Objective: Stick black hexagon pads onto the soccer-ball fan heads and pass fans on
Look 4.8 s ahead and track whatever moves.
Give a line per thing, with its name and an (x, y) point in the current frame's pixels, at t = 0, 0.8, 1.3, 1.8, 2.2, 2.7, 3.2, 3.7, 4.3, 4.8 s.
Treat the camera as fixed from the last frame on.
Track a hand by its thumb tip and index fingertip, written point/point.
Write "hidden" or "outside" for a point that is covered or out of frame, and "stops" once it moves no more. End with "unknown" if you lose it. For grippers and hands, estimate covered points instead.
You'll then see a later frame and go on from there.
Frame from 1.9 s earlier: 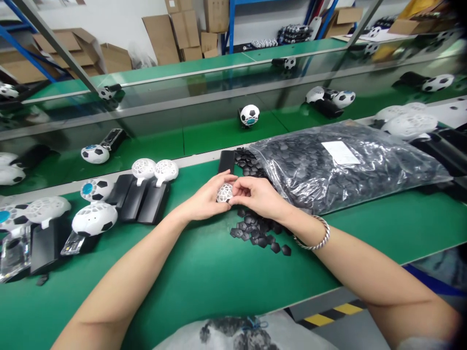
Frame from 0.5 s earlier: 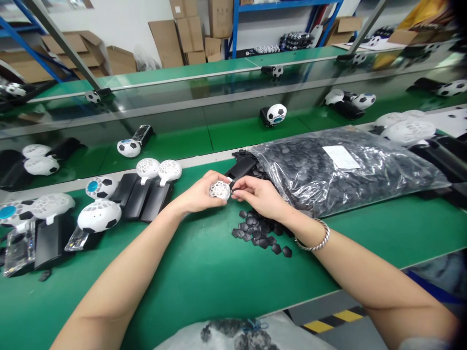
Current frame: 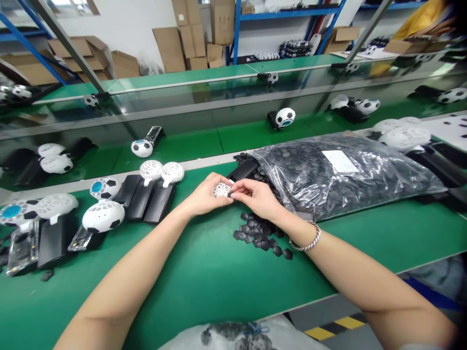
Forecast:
soccer-ball fan with black handle: (227, 187) (228, 188) (211, 118) (301, 128) stops
soccer-ball fan with black handle: (144, 146) (144, 146) (144, 146) (179, 131) (196, 150) (219, 196) (219, 195) (221, 194) (229, 199) (225, 194)
black hexagon pad: hidden hidden hidden hidden hidden (234, 197) (226, 205) (226, 203) (228, 209) hidden
left hand: (232, 201)/(232, 187) (228, 195)/(226, 182) (219, 139)/(213, 132) (185, 143)/(175, 130) (208, 162)/(196, 113) (225, 208)/(222, 182) (230, 211)/(224, 180) (227, 207)/(224, 181) (217, 205)/(234, 184) (213, 201)/(232, 183)
right hand: (232, 196)/(230, 192) (233, 190)/(236, 190) (251, 196)/(247, 195) (255, 189)/(249, 190) (244, 190)/(241, 192) (237, 197)/(234, 198) (229, 206)/(232, 206) (230, 197)/(233, 187) (245, 192)/(243, 193) (242, 198)/(236, 200)

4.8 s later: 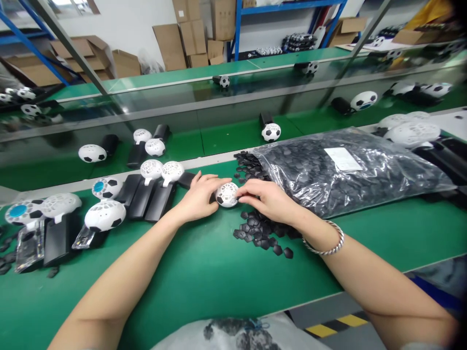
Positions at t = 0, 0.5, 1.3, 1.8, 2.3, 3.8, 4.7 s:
left hand: (213, 200)/(232, 182) (230, 209)/(231, 184) (232, 210)/(231, 186) (221, 211)/(232, 191) (220, 212)/(233, 193) (230, 214)/(226, 189) (223, 207)/(224, 186)
right hand: (242, 197)/(236, 199) (235, 202)/(233, 205) (253, 191)/(252, 190) (250, 194)/(244, 193) (237, 200)/(232, 201) (246, 217)/(243, 215) (237, 198)/(232, 200)

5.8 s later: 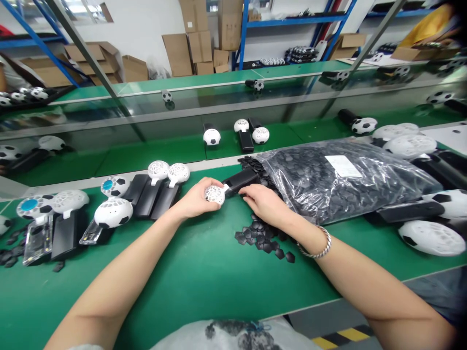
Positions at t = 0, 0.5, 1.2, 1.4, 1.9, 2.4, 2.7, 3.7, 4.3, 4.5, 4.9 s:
soccer-ball fan with black handle: (219, 193) (221, 196) (221, 196) (221, 196) (220, 196) (218, 186) (200, 125) (218, 136) stops
soccer-ball fan with black handle: (212, 136) (212, 136) (212, 136) (212, 136) (212, 136) (212, 136) (212, 136) (224, 161) (205, 260) (204, 241) (211, 247)
soccer-ball fan with black handle: (244, 134) (244, 134) (244, 134) (244, 134) (244, 134) (244, 134) (244, 134) (253, 123) (191, 178) stops
left hand: (219, 206)/(223, 188) (218, 210)/(226, 192) (224, 210)/(225, 194) (223, 209)/(225, 195) (222, 209)/(226, 194) (220, 193)/(223, 178) (206, 133)/(203, 124) (244, 175)/(238, 140) (206, 285)/(215, 237) (200, 254)/(199, 221) (197, 280)/(204, 238)
right hand: (246, 196)/(238, 193) (235, 203)/(229, 202) (225, 205)/(225, 206) (225, 204)/(225, 204) (225, 202)/(225, 203) (237, 177)/(237, 173) (287, 134)/(294, 126) (263, 137)/(260, 126) (188, 206)/(194, 179) (200, 210)/(197, 194) (218, 256)/(202, 232)

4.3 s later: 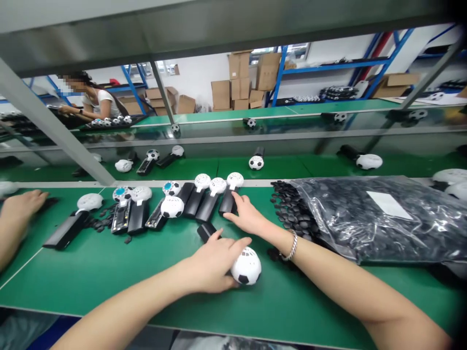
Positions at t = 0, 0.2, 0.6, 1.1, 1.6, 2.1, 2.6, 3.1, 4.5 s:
soccer-ball fan with black handle: (241, 262) (239, 247) (246, 253) (244, 224) (253, 223) (253, 224) (253, 224) (253, 223) (238, 249)
black hexagon pad: hidden hidden hidden hidden (275, 228) (269, 229) (261, 233) (259, 231) hidden
left hand: (240, 285)/(251, 244) (235, 257)/(236, 228) (230, 280)/(241, 242) (239, 240)/(244, 210) (247, 241)/(253, 209) (250, 235)/(258, 210) (258, 237)/(258, 212) (259, 233)/(257, 212) (240, 268)/(248, 235)
right hand: (227, 214)/(233, 192) (240, 218)/(236, 204) (252, 263)/(240, 236) (278, 247)/(273, 241) (278, 233)/(273, 233) (271, 229)/(268, 229) (264, 233)/(261, 235) (260, 230)/(258, 213) (262, 265)/(256, 260)

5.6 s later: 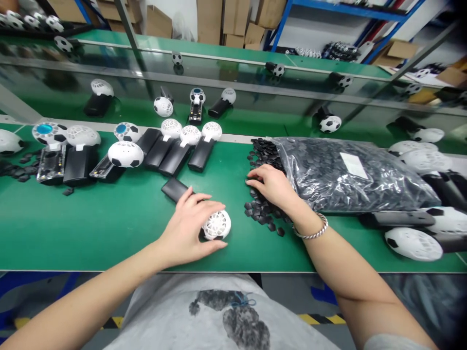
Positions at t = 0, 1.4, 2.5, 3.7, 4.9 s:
soccer-ball fan with black handle: (213, 222) (224, 191) (223, 193) (218, 186) (222, 157)
left hand: (224, 244)/(227, 209) (230, 212)/(239, 186) (223, 210)/(235, 196) (221, 198)/(225, 181) (223, 167)/(227, 151)
right hand: (246, 181)/(246, 180) (233, 205)/(238, 206) (256, 169)/(251, 167) (223, 193)/(223, 191) (246, 148)/(250, 137)

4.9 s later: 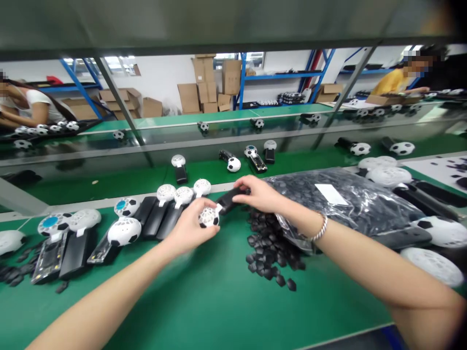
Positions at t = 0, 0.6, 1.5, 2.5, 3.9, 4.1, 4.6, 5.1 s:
soccer-ball fan with black handle: (214, 213) (216, 164) (257, 173) stops
soccer-ball fan with black handle: (232, 162) (238, 161) (225, 241) (223, 239) (218, 239) (218, 238) (218, 239) (222, 241)
black hexagon pad: hidden hidden hidden hidden (233, 236) (232, 239) (224, 249) (227, 249)
left hand: (216, 225)/(217, 209) (224, 174)/(220, 163) (209, 261)/(217, 227) (214, 252)/(224, 221) (212, 254)/(219, 222) (212, 254)/(219, 222) (224, 253)/(220, 223) (224, 251)/(222, 225)
right hand: (234, 201)/(234, 190) (233, 164)/(242, 161) (236, 243)/(223, 230) (261, 230)/(254, 227) (237, 237)/(236, 235) (238, 238)/(234, 239) (227, 248)/(229, 248) (235, 230)/(237, 225)

